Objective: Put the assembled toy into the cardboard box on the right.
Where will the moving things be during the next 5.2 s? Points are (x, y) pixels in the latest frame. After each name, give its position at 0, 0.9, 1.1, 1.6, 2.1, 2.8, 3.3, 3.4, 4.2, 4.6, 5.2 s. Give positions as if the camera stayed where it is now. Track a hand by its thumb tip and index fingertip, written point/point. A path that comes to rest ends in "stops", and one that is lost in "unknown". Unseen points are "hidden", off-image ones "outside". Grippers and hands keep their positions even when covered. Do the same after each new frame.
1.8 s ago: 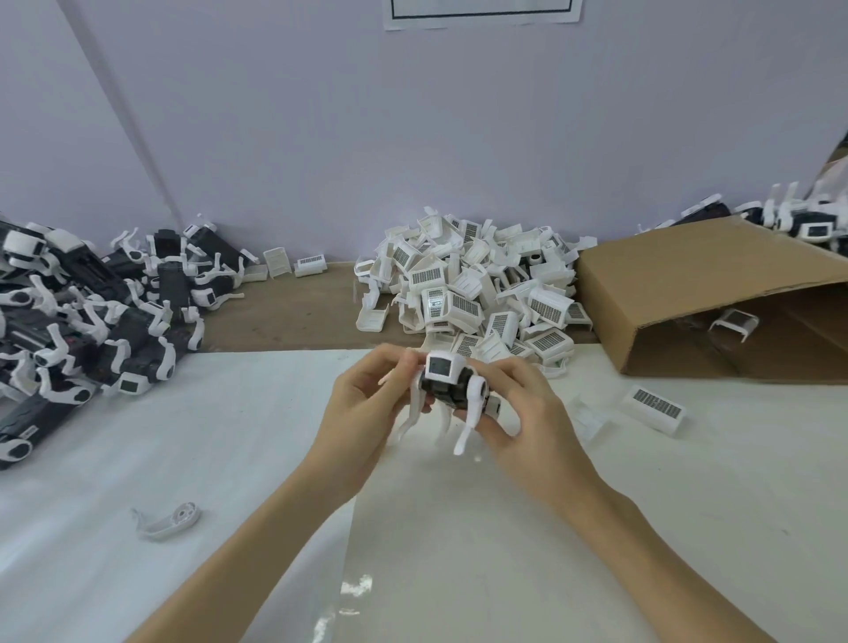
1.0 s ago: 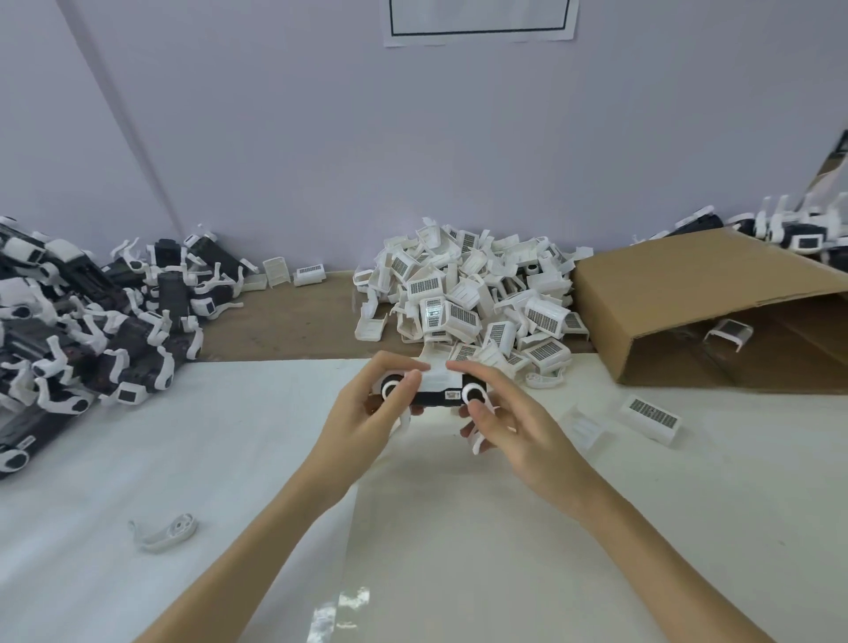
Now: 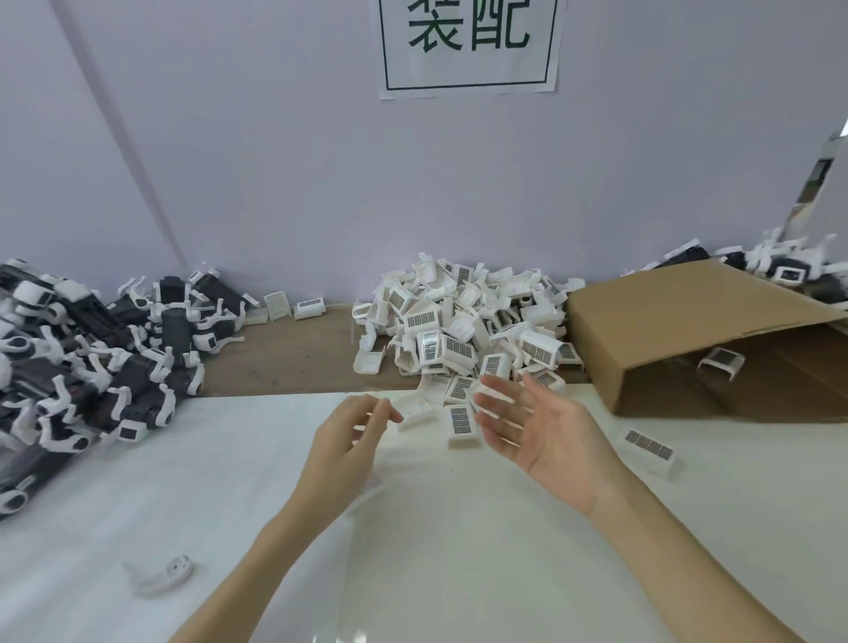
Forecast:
black toy dog body with white legs: (179, 379) (234, 368) (313, 362) (443, 432) (461, 418) (453, 398) (454, 414) (451, 411) (467, 434) stops
left hand: (381, 403)/(398, 423) (244, 377)/(248, 365) (341, 374)/(342, 355) (468, 471)/(472, 410) (444, 412)/(418, 386) (435, 433)/(423, 380) (414, 398)/(437, 406) (409, 394)/(437, 414) (490, 456)/(468, 402) (421, 401)/(435, 378) (437, 423)/(446, 401)
right hand: (519, 371)/(479, 381) (470, 370)/(436, 378) (470, 373)/(438, 379) (451, 442)/(457, 408) (506, 393)/(472, 408) (488, 420)/(483, 370) (481, 406)/(479, 382) (483, 409)/(473, 383) (467, 461)/(452, 410) (460, 454)/(469, 406) (501, 390)/(470, 429)

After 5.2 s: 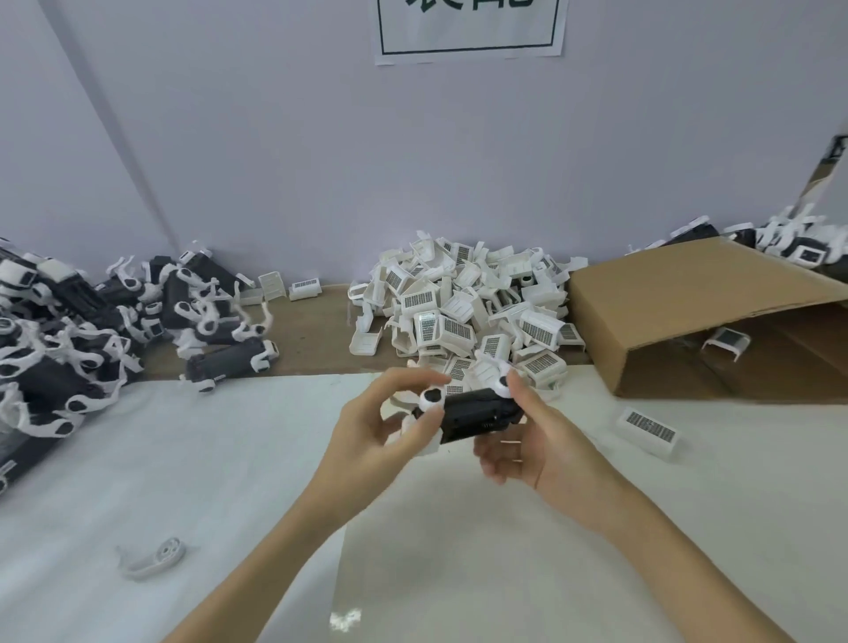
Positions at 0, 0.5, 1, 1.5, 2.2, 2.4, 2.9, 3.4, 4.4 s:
black toy dog body with white legs: (466, 414) (448, 413) (472, 423) (439, 397) (457, 419) (441, 408) (461, 420) (443, 401) (399, 385)
left hand: (435, 405)/(444, 383) (425, 391)/(425, 380) (474, 470)/(462, 380) (426, 400)/(424, 393) (460, 456)/(439, 386) (432, 427)/(417, 377) (412, 387)/(441, 368) (411, 377)/(418, 369) (371, 365)/(408, 388)
right hand: (502, 371)/(469, 411) (471, 410)/(468, 403) (510, 361)/(473, 422) (484, 394)/(472, 365) (474, 448)/(474, 383) (455, 455)/(467, 371) (504, 389)/(455, 425) (474, 404)/(476, 376) (486, 398)/(470, 371)

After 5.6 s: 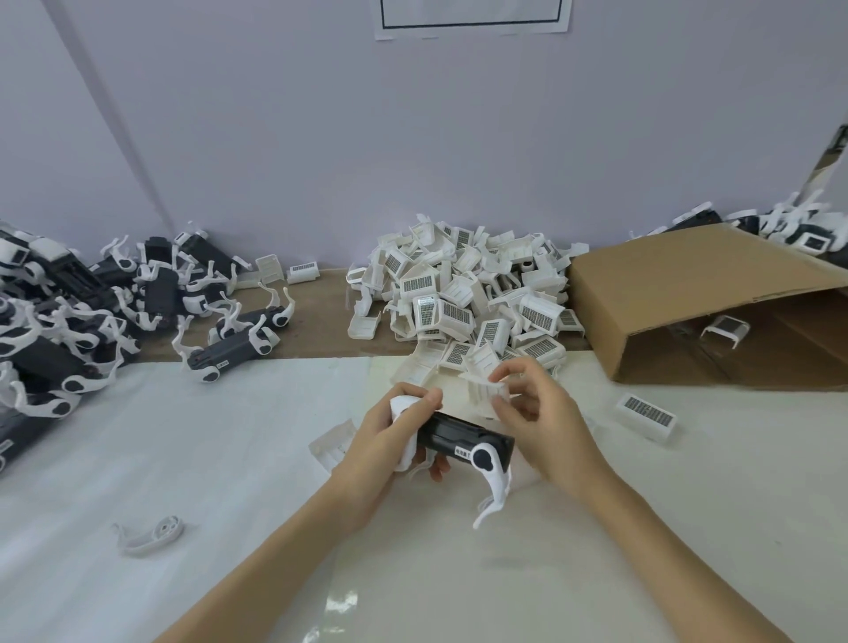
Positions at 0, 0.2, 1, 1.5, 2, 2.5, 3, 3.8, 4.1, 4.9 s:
black toy dog body with white legs: (457, 437) (454, 433) (457, 432) (460, 429) (455, 428) (448, 417) (450, 413) (451, 416) (454, 416) (456, 425)
white cover with black stripes: (488, 391) (483, 384) (509, 375) (502, 388) (462, 400) (452, 400) (451, 396) (451, 398) (458, 399) (454, 405)
left hand: (442, 396)/(433, 414) (438, 388)/(429, 414) (439, 383)/(425, 413) (449, 400)/(429, 401) (413, 382)/(423, 392) (433, 383)/(434, 374) (454, 416)/(444, 379) (453, 413)/(447, 379) (453, 418)/(450, 379) (458, 427)/(452, 387)
right hand: (493, 398)/(492, 384) (499, 400)/(492, 377) (528, 341)/(520, 354) (513, 359)/(497, 369) (468, 408)/(469, 383) (447, 441)/(455, 396) (451, 437)/(452, 381) (450, 433)/(449, 382) (451, 432)/(448, 379) (479, 404)/(455, 391)

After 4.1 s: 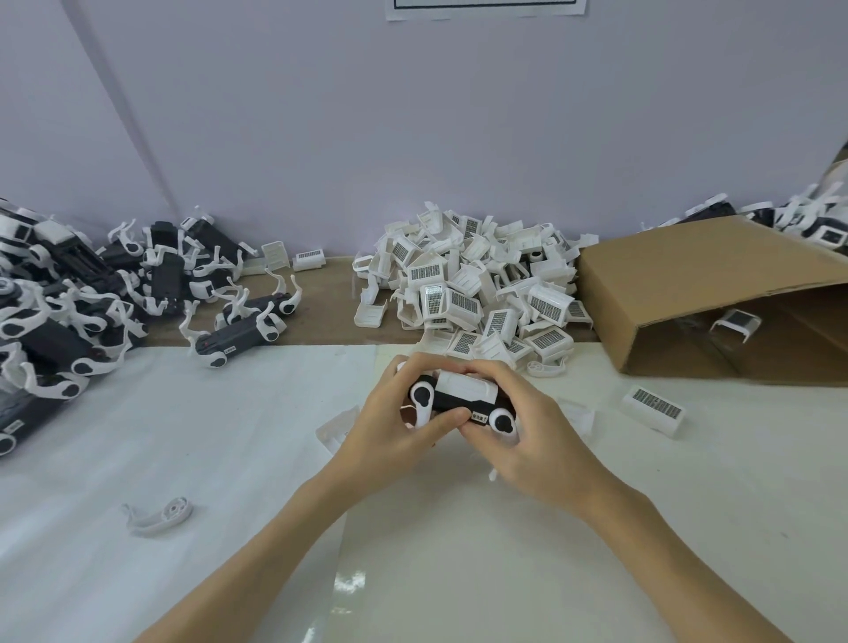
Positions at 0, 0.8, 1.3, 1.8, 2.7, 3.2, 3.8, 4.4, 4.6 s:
white cover with black stripes: (466, 387) (463, 393) (461, 390) (465, 390) (462, 395) (460, 391) (471, 411) (460, 407) (460, 408)
left hand: (462, 406)/(459, 367) (467, 416)/(461, 375) (461, 409)/(447, 379) (469, 411)/(459, 370) (462, 411)/(445, 379) (462, 415)/(443, 378) (468, 436)/(449, 347) (451, 403)/(427, 377) (449, 401)/(427, 381)
right hand: (459, 421)/(457, 368) (487, 393)/(464, 379) (458, 427)/(458, 371) (472, 404)/(454, 368) (469, 431)/(451, 374) (459, 426)/(453, 369) (465, 432)/(477, 393) (462, 416)/(457, 381) (462, 417)/(457, 386)

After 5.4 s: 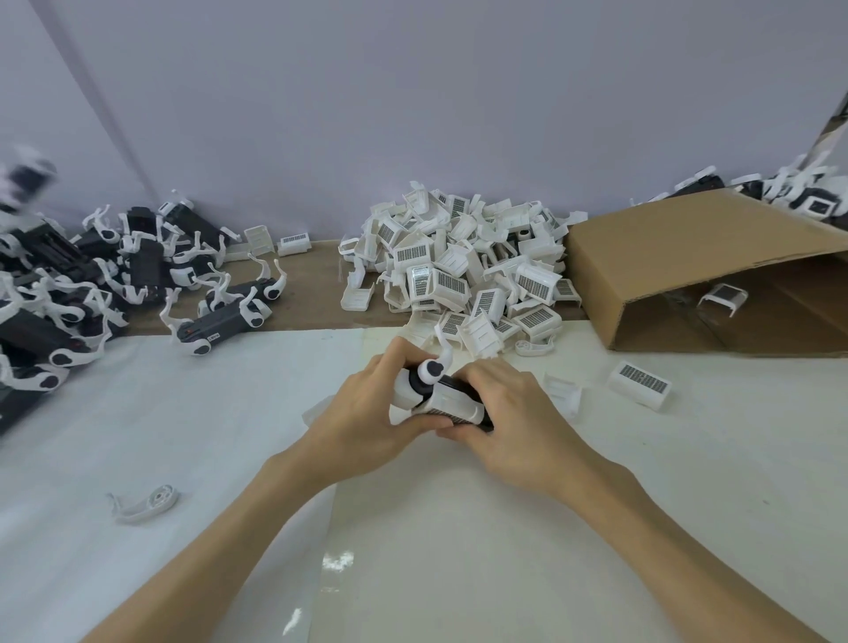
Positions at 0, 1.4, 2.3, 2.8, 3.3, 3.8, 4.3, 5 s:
black toy dog body with white legs: (444, 396) (446, 383) (450, 389) (452, 378) (438, 353) (459, 369) (441, 395) (443, 398)
white cover with black stripes: (453, 404) (451, 390) (454, 376) (455, 363) (439, 341) (474, 381) (451, 402) (452, 407)
left hand: (447, 418)/(426, 372) (438, 374)/(416, 337) (443, 395)/(439, 364) (440, 384)/(434, 344) (441, 365)/(425, 354) (452, 369)/(421, 324) (432, 393)/(433, 367) (435, 387)/(437, 366)
right hand: (437, 425)/(455, 394) (450, 379)/(453, 371) (452, 410)/(456, 378) (450, 394)/(450, 348) (490, 352)/(511, 326) (447, 378)/(449, 377) (431, 404)/(443, 384) (446, 396)/(449, 391)

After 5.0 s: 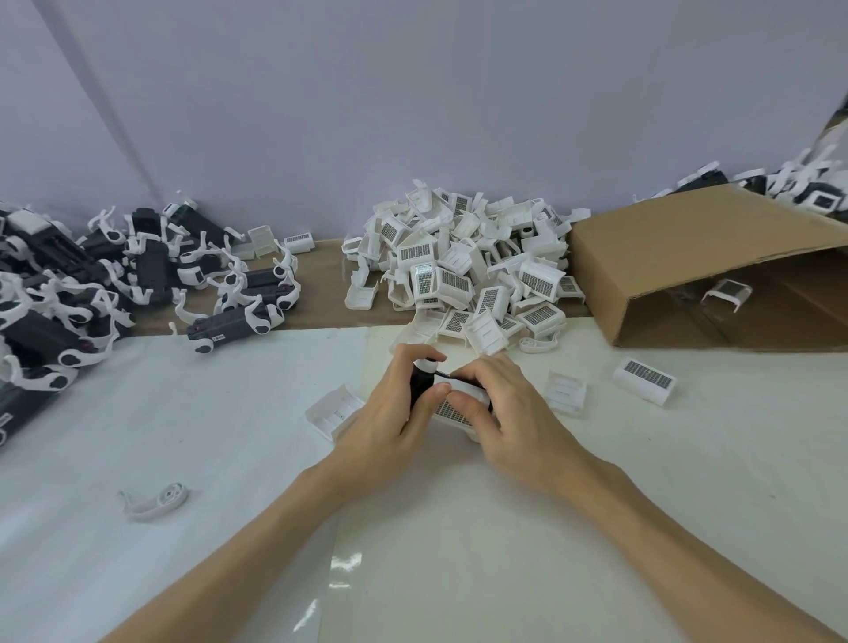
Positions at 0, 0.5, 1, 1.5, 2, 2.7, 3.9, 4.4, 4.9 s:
black toy dog body with white legs: (449, 395) (457, 396) (456, 391) (458, 384) (464, 381) (452, 353) (452, 342) (455, 366) (477, 325)
white cover with black stripes: (458, 404) (462, 406) (461, 400) (464, 385) (469, 368) (466, 342) (456, 331) (471, 360) hidden
left hand: (441, 384)/(443, 363) (443, 386)/(444, 365) (439, 380)/(442, 357) (452, 375)/(446, 336) (472, 389)/(435, 370) (456, 365)/(438, 331) (426, 351)/(423, 317) (473, 372)/(443, 342) (370, 312)/(396, 306)
right hand: (452, 393)/(454, 388) (449, 393)/(449, 380) (448, 390)/(446, 373) (465, 379)/(463, 375) (473, 371)/(460, 353) (467, 373)/(476, 327) (490, 349)/(481, 315) (462, 391)/(454, 341) (518, 312)/(494, 335)

